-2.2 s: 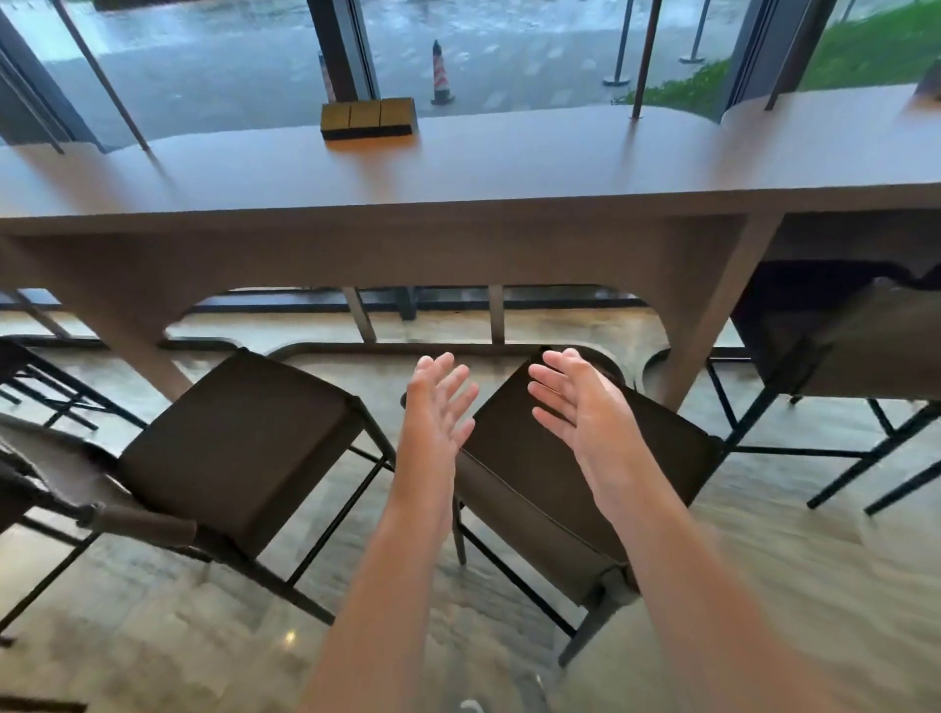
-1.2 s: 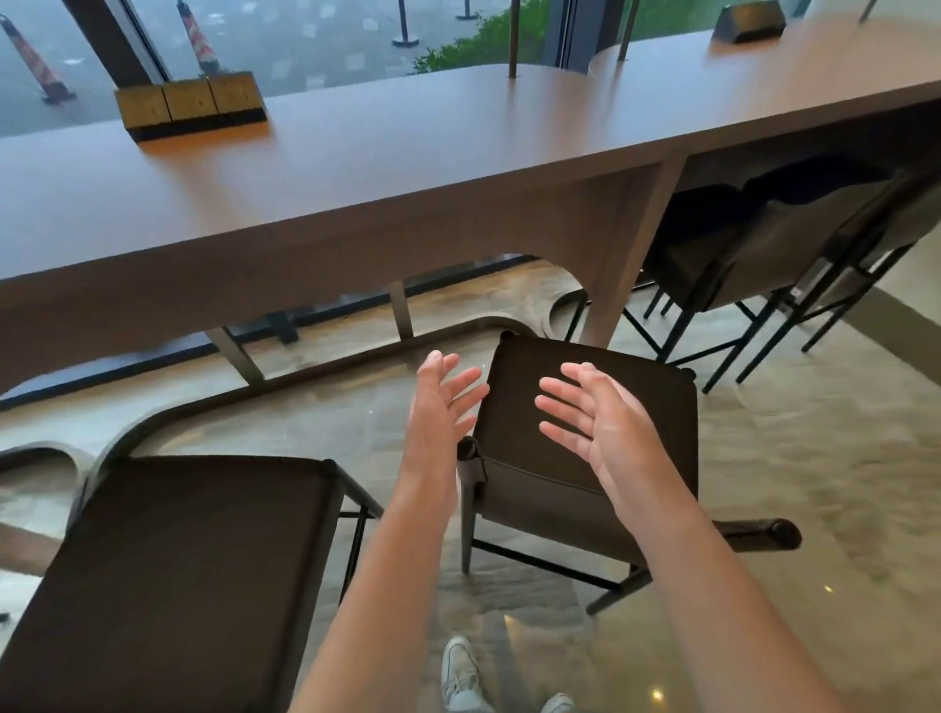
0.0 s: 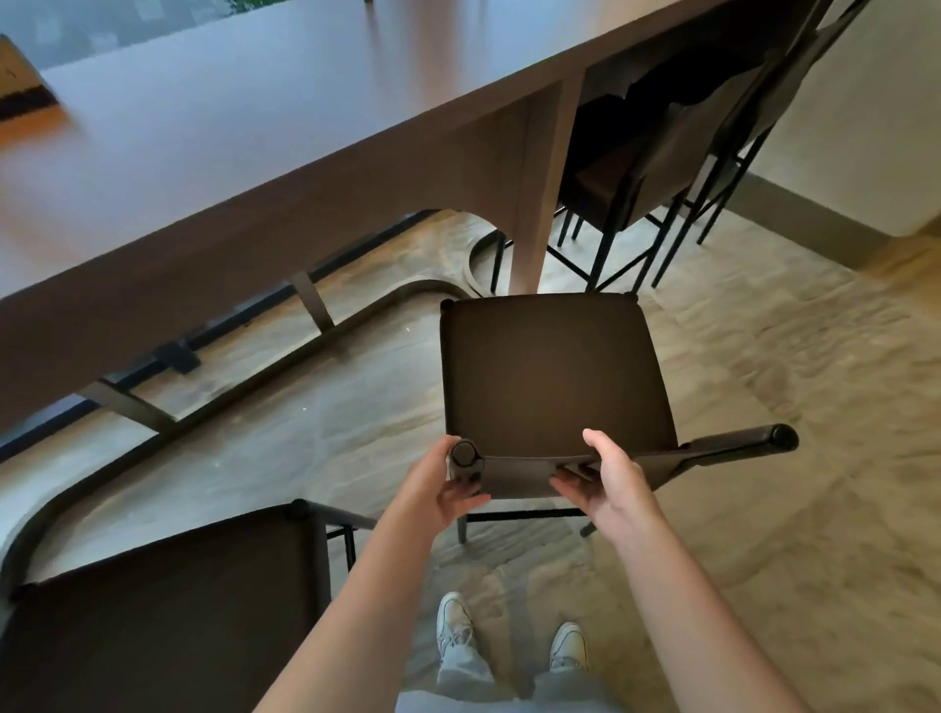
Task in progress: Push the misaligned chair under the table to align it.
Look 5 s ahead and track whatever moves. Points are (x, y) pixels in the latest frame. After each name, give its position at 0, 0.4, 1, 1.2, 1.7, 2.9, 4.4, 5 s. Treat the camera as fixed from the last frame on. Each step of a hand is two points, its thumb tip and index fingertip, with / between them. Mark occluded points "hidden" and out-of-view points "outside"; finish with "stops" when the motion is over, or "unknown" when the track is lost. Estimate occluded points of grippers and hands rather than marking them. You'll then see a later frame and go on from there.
dark brown bar chair: (559, 404) (558, 404) (560, 403) (557, 402) (532, 395) (439, 351) (441, 350) (447, 336)
left hand: (470, 447)/(468, 460) (484, 434)/(492, 457) (493, 445)/(503, 455) (491, 446)/(497, 456) (473, 440)/(481, 438) (397, 389)/(410, 388) (391, 395)/(416, 393) (487, 342)/(507, 342)
right hand: (575, 431)/(575, 444) (577, 445)/(578, 440) (577, 443)/(587, 441) (578, 445)/(585, 438) (568, 440)/(579, 434) (475, 359)/(468, 353) (476, 340)/(485, 358) (594, 267)/(576, 300)

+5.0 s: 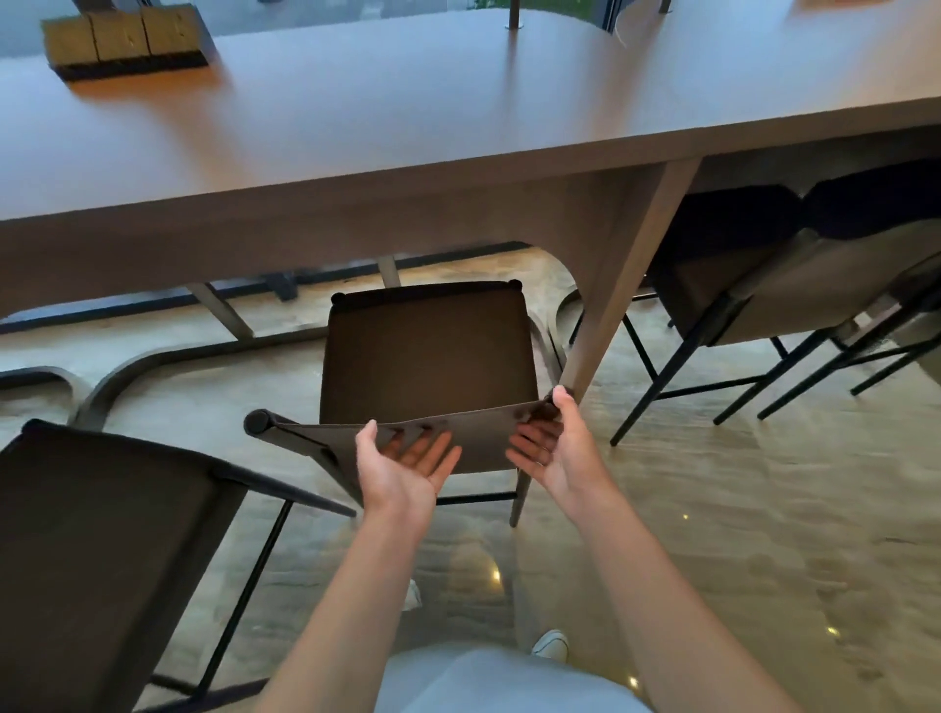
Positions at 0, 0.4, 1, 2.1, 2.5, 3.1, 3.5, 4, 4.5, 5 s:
dark brown bar chair: (429, 379) (433, 372) (439, 367) (492, 308) (492, 310) (477, 312) (463, 315) (468, 314) (446, 299) (420, 295)
left hand: (384, 417)/(421, 424) (448, 392)/(464, 404) (478, 401)/(484, 391) (560, 306)/(567, 301) (537, 309)/(541, 328) (417, 336)/(447, 350) (407, 343)/(449, 350) (417, 341)/(445, 342) (367, 306)/(394, 317) (325, 283)/(348, 289)
right hand: (549, 390)/(525, 414) (547, 373)/(529, 390) (542, 366)/(537, 373) (599, 261)/(595, 276) (594, 266)/(592, 292) (501, 306)/(510, 327) (485, 314)/(484, 329) (514, 325)/(507, 316) (470, 317)/(469, 308) (426, 301)/(430, 297)

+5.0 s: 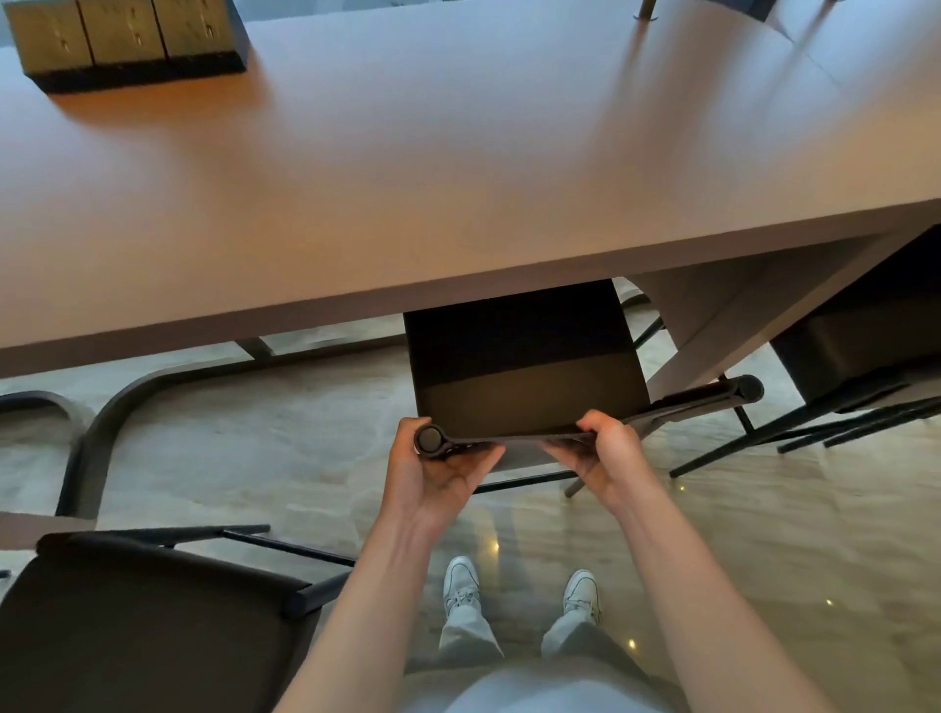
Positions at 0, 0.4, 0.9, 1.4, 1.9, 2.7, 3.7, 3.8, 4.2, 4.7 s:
left hand: (451, 417)/(473, 414) (439, 407)/(459, 402) (439, 399)/(464, 399) (433, 398)/(467, 402) (421, 391)/(470, 403) (473, 423)/(477, 396) unknown
right hand: (573, 425)/(567, 409) (564, 416)/(566, 400) (564, 410)/(566, 392) (564, 406)/(571, 395) (571, 397)/(566, 402) (618, 378)/(600, 360) outside outside unknown

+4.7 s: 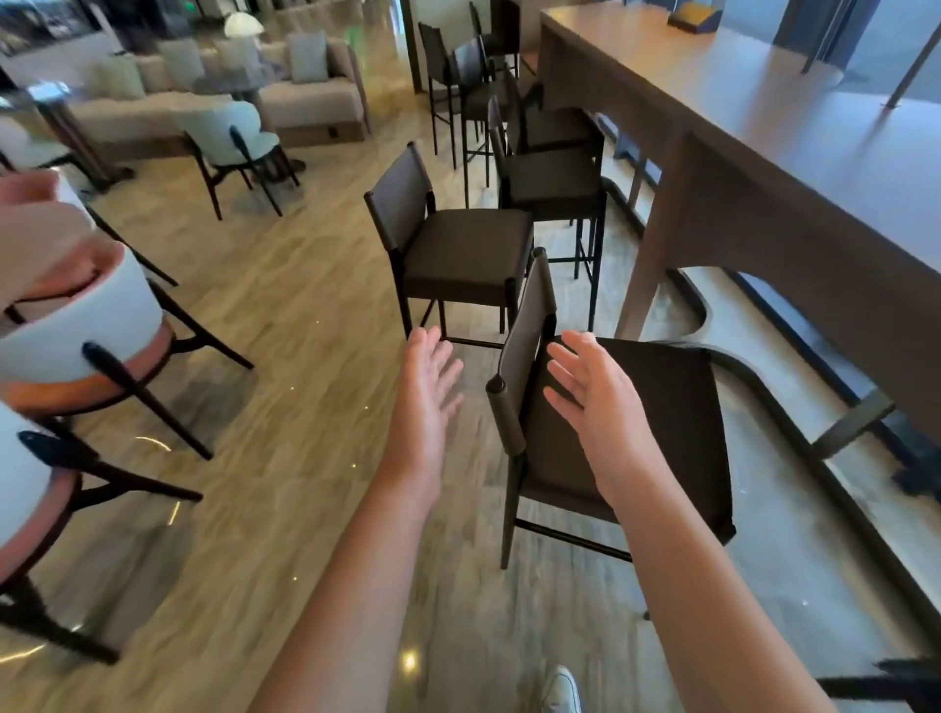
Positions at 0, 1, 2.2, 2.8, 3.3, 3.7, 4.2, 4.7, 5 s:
dark brown bar chair: (603, 426) (603, 426) (603, 426) (603, 426) (600, 413) (604, 411) (611, 416) (660, 438) (685, 458)
left hand: (419, 325)/(437, 320) (427, 224)/(452, 235) (534, 240)/(552, 266) (513, 318)/(503, 330) (522, 326)/(518, 346) (527, 335)/(523, 350) (526, 354)/(525, 347) (608, 409)/(612, 403) (659, 454)/(661, 449)
right hand: (575, 338)/(560, 332) (517, 248)/(510, 248) (597, 275)/(592, 269) (534, 387)/(541, 403) (516, 397)/(509, 406) (518, 390)/(510, 399) (549, 410)/(542, 417) (671, 470)/(667, 480) (739, 529)/(734, 539)

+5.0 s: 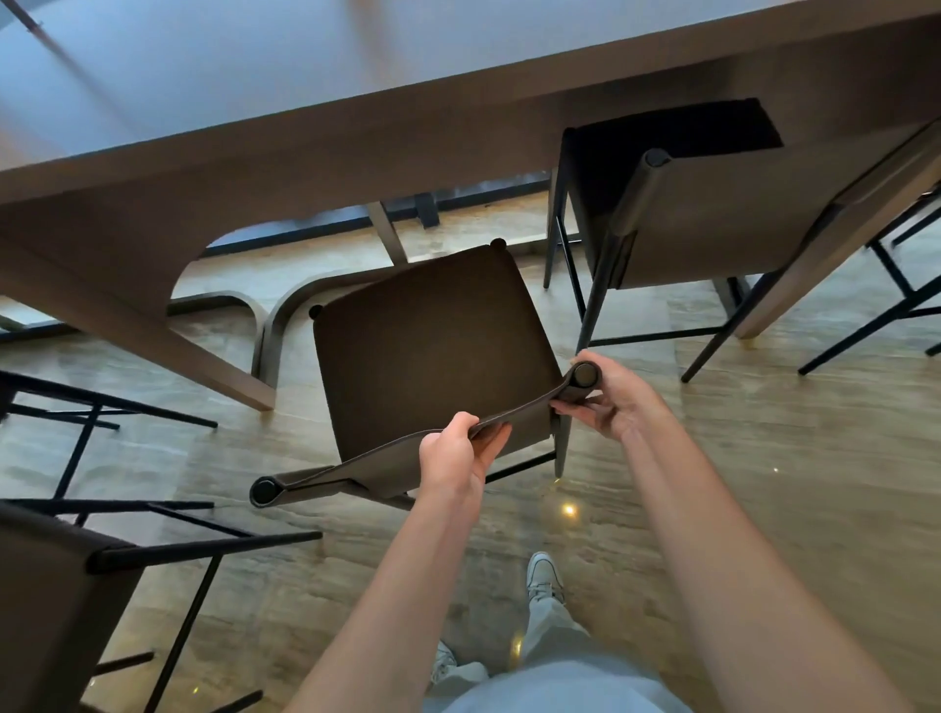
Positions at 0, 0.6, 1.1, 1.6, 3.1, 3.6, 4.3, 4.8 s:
dark brown bar chair: (434, 375) (441, 376) (451, 369) (455, 368) (416, 330) (419, 327) stops
left hand: (481, 420)/(474, 416) (477, 411)/(481, 425) (365, 443)/(390, 450) (271, 461)/(337, 476) (220, 341)/(248, 342) (227, 347)/(263, 355) (227, 355)/(263, 373) (229, 350)/(268, 368)
right hand: (564, 365)/(571, 372) (604, 349)/(572, 373) (504, 383)/(491, 403) (380, 428)/(400, 439) (293, 360)/(282, 351) (292, 364)/(294, 356) (298, 369)/(313, 368) (295, 365)/(313, 363)

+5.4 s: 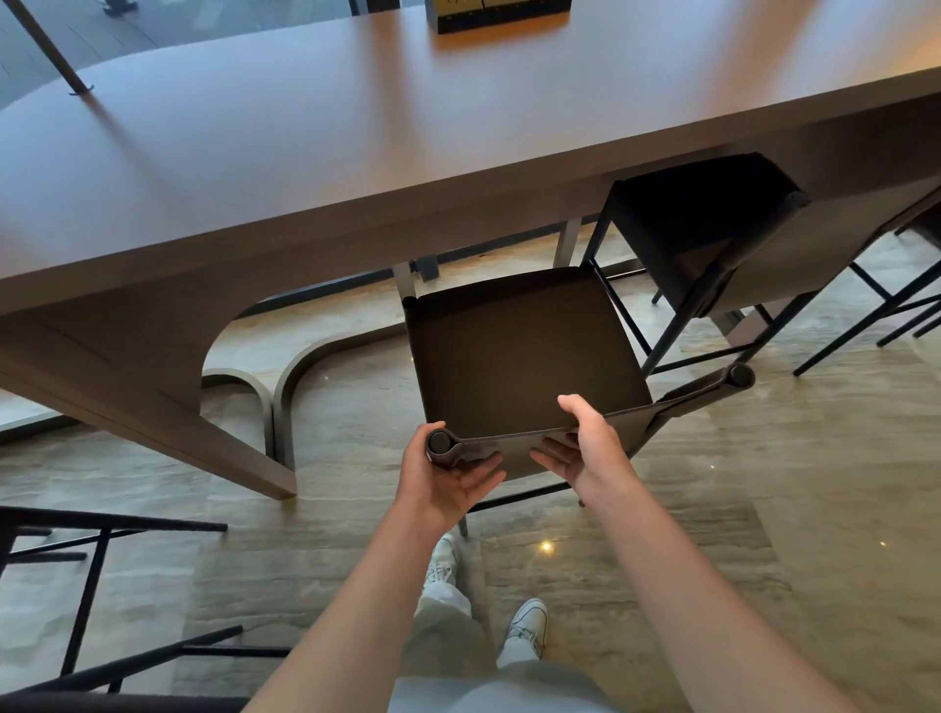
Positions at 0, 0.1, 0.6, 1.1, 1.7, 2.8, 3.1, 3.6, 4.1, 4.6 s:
dark brown bar chair: (529, 375) (529, 375) (519, 362) (499, 301) (476, 287) (517, 281) (534, 279) (547, 273) (562, 260) (566, 258)
left hand: (455, 425)/(478, 435) (456, 427)/(480, 437) (461, 417)/(479, 422) (445, 345)/(466, 350) (417, 323)/(436, 328) (432, 321)/(467, 332) (552, 290)/(553, 303) (576, 313)/(567, 302) (609, 283)/(605, 268) (609, 274)/(613, 271)
right hand: (550, 401)/(555, 411) (558, 392)/(561, 400) (550, 401)/(548, 397) (540, 346)/(533, 339) (504, 321)/(507, 311) (663, 289)/(642, 319) (650, 289)/(637, 312) (644, 291)/(641, 302) (664, 255)/(657, 269) (677, 245)/(660, 258)

